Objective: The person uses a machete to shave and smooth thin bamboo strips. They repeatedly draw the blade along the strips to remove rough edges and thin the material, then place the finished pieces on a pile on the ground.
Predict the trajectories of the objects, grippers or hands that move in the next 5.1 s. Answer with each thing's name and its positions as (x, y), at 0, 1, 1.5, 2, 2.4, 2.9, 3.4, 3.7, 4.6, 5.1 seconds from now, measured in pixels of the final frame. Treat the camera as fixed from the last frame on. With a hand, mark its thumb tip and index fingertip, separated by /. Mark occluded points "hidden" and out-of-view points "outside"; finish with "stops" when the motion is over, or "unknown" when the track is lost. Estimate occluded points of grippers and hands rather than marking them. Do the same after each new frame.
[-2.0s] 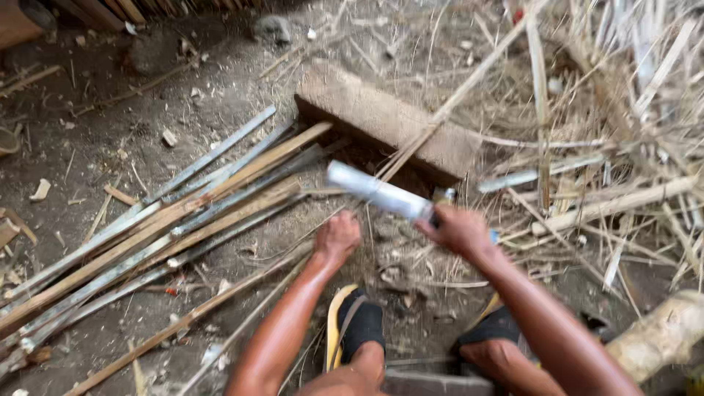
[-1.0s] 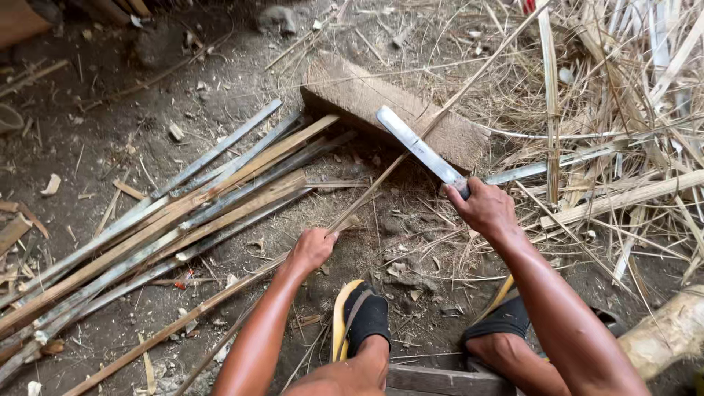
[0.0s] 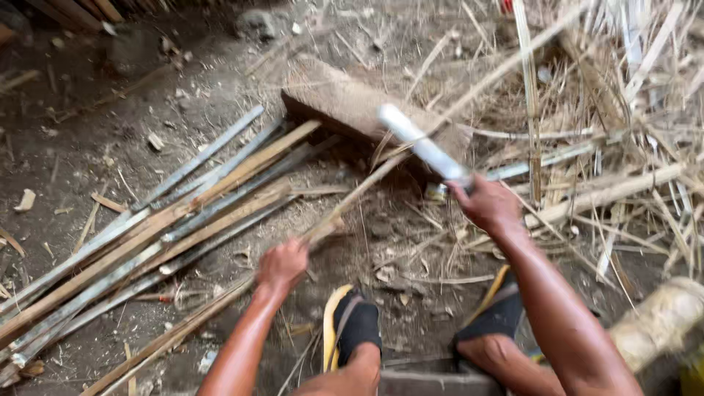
machete: (431, 154) (435, 165) (516, 117) (412, 176) (394, 195) (412, 171) (421, 177) (424, 165) (392, 195) (374, 221)
long bamboo strip: (343, 206) (340, 221) (337, 223) (358, 211) (358, 205) (347, 201) (350, 213) (350, 204) (349, 216) (341, 227)
left hand: (308, 238)/(300, 235) (305, 252)/(307, 253) (282, 274)/(280, 273) (328, 234)/(327, 247) (334, 231)/(338, 232) (318, 246)/(318, 249) (289, 262)/(288, 274) (275, 270)/(277, 265) (335, 245)/(332, 238) (316, 256)/(314, 258)
right hand: (440, 193)/(464, 200) (439, 203)/(458, 212) (499, 157)/(511, 182) (422, 215)/(435, 228) (407, 233)/(427, 240) (420, 224)/(445, 229) (433, 210)/(450, 230) (446, 205)/(461, 212) (405, 236)/(426, 242) (413, 239)/(432, 237)

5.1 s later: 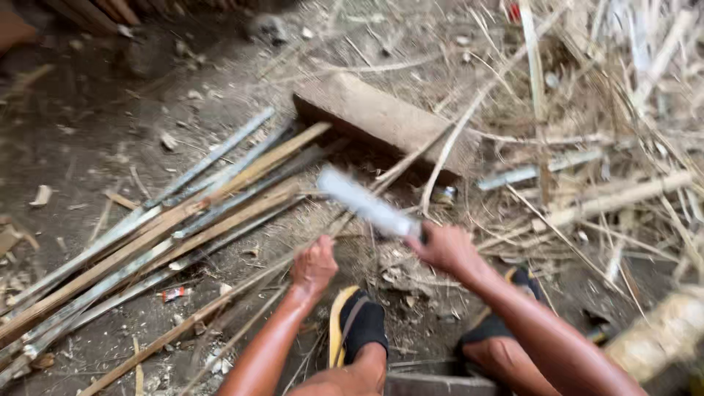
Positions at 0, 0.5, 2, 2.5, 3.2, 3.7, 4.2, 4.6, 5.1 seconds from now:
machete: (380, 211) (380, 209) (429, 154) (454, 142) (454, 141) (517, 117) (459, 170) (463, 187) (463, 202)
long bamboo strip: (347, 218) (342, 212) (335, 205) (319, 227) (301, 231) (293, 233) (318, 200) (322, 207) (322, 207)
thin bamboo sliver: hidden hidden (329, 197) (309, 216) (297, 218) (300, 209) (336, 190) (388, 181) (403, 194)
left hand: (322, 246)/(320, 248) (312, 242)/(312, 245) (332, 221)/(332, 233) (308, 257)/(302, 263) (294, 250)/(280, 258) (270, 259)/(258, 269) (338, 205)/(325, 175) (381, 180)/(393, 186) (392, 200)/(390, 197)
right hand: (418, 228)/(436, 226) (413, 232)/(430, 232) (446, 193)/(472, 193) (461, 199)/(480, 203) (465, 184)/(486, 195) (520, 164)/(529, 186) (448, 203)/(450, 225) (445, 231)/(446, 240) (457, 232)/(454, 244)

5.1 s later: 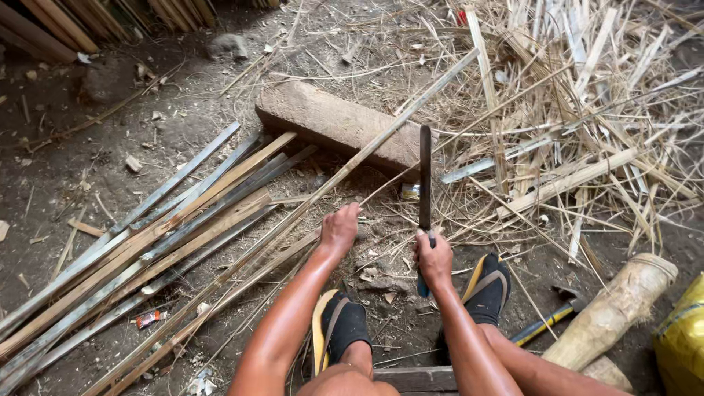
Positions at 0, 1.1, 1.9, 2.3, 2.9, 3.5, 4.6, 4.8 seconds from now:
machete: (425, 200) (419, 205) (410, 164) (400, 166) (365, 210) (466, 98) (446, 119) (355, 209)
long bamboo strip: (292, 218) (301, 206) (298, 226) (301, 239) (285, 245) (244, 275) (262, 268) (283, 251)
left hand: (359, 205)/(356, 202) (330, 181)/(321, 169) (291, 236)/(285, 244) (297, 237)/(291, 245) (267, 256)/(262, 262) (222, 291)/(219, 290) (258, 272)/(257, 268) (277, 252)/(278, 255)
right hand: (421, 230)/(420, 242) (403, 241)/(405, 253) (409, 211)/(423, 221) (400, 206)/(416, 216) (407, 209)/(423, 209) (466, 140)/(481, 153) (447, 157)/(461, 171) (387, 229)/(406, 226)

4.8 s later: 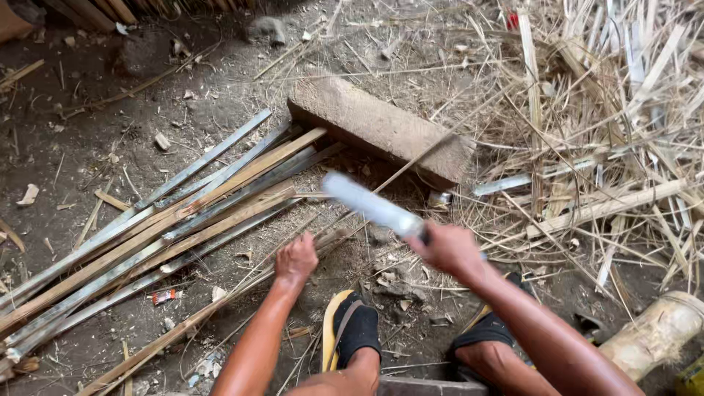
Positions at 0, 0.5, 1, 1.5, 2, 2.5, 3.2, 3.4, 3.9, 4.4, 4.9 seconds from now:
machete: (385, 212) (476, 131) (404, 179) (370, 213) (372, 225) (408, 182) (529, 131) (474, 160) (380, 213) (430, 184) (417, 193)
long bamboo strip: (303, 244) (304, 232) (304, 230) (306, 251) (303, 239) (318, 234) (278, 267) (304, 246) (325, 232) (292, 252) (288, 256)
left hand: (299, 245)/(299, 248) (310, 238)/(305, 234) (296, 244)/(294, 249) (303, 256)/(300, 260) (290, 258)/(288, 266) (333, 227)/(328, 226) (277, 271)/(278, 273) (312, 248)/(310, 254) (331, 234)/(326, 244) (288, 260)/(287, 266) (283, 265)/(282, 263)
right hand: (417, 236)/(436, 235) (485, 181)/(504, 196) (414, 221)/(429, 233) (400, 226)/(423, 232) (410, 232)/(429, 236) (422, 220)/(437, 231) (521, 171)/(527, 187) (485, 193)/(497, 212) (423, 228)/(437, 231) (462, 197)/(478, 204) (445, 217)/(465, 215)

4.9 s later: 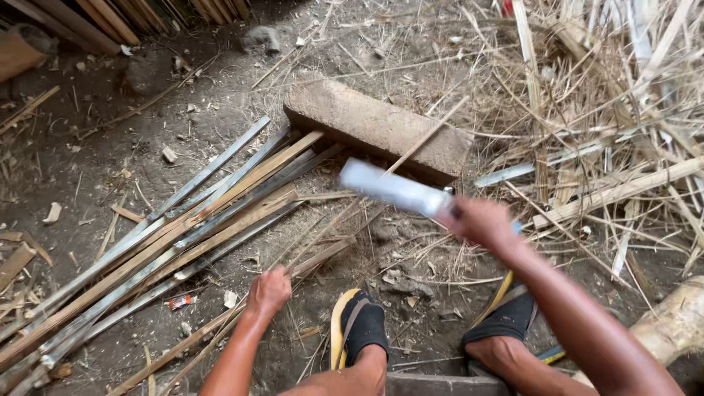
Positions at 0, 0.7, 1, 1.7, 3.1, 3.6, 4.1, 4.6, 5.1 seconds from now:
machete: (412, 196) (477, 142) (440, 191) (418, 212) (430, 249) (419, 307) (422, 304) (424, 324) (435, 291)
long bamboo strip: (292, 266) (282, 268) (345, 213) (347, 217) hidden hidden hidden hidden hidden
left hand: (287, 275)/(287, 274) (282, 268)/(283, 267) (369, 197)/(346, 169) (353, 207)/(353, 226) outside/(458, 347) unknown
right hand: (441, 217)/(462, 214) (490, 171)/(502, 192) (438, 218)/(429, 240) (405, 250)/(408, 262) (438, 367)/(451, 351) (420, 391)/(443, 374) outside/(433, 393) outside (430, 362)/(454, 352)

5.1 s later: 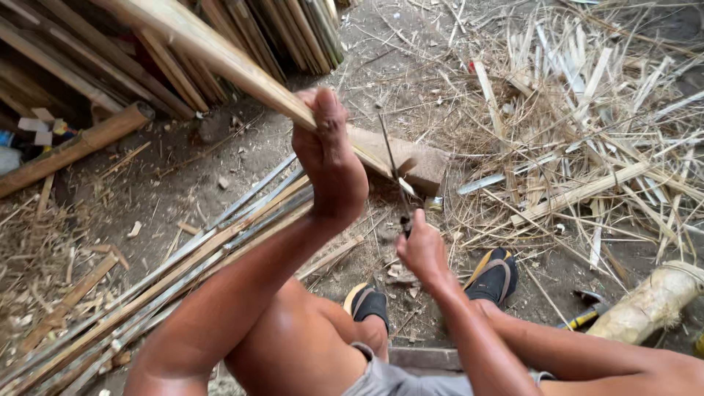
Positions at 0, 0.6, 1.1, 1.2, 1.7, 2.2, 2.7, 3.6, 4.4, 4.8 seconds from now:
machete: (396, 181) (403, 182) (380, 148) (357, 139) (370, 138) (375, 157) (419, 120) (414, 192) (385, 152) (379, 174)
long bamboo strip: (280, 99) (233, 71) (243, 38) (230, 29) (239, 22) (232, 16) outside (233, 21) (245, 47) (208, 43)
left hand: (325, 95)/(339, 117) (240, 52)/(280, 79) (270, 27)/(303, 73) (268, 31)/(301, 75) (261, 5)/(294, 52) (251, 1)/(282, 45) outside/(291, 12) (247, 22)/(264, 12) (272, 29)/(291, 77) (221, 20)/(247, 71)
right hand: (398, 231)/(412, 221) (406, 222)/(418, 216) (381, 196)/(392, 188) (382, 197)/(389, 188) (389, 190)/(396, 182) (396, 198)/(403, 195) (409, 181)/(415, 178) (420, 223)/(421, 202) (394, 205)/(399, 191) (397, 211)/(401, 204)

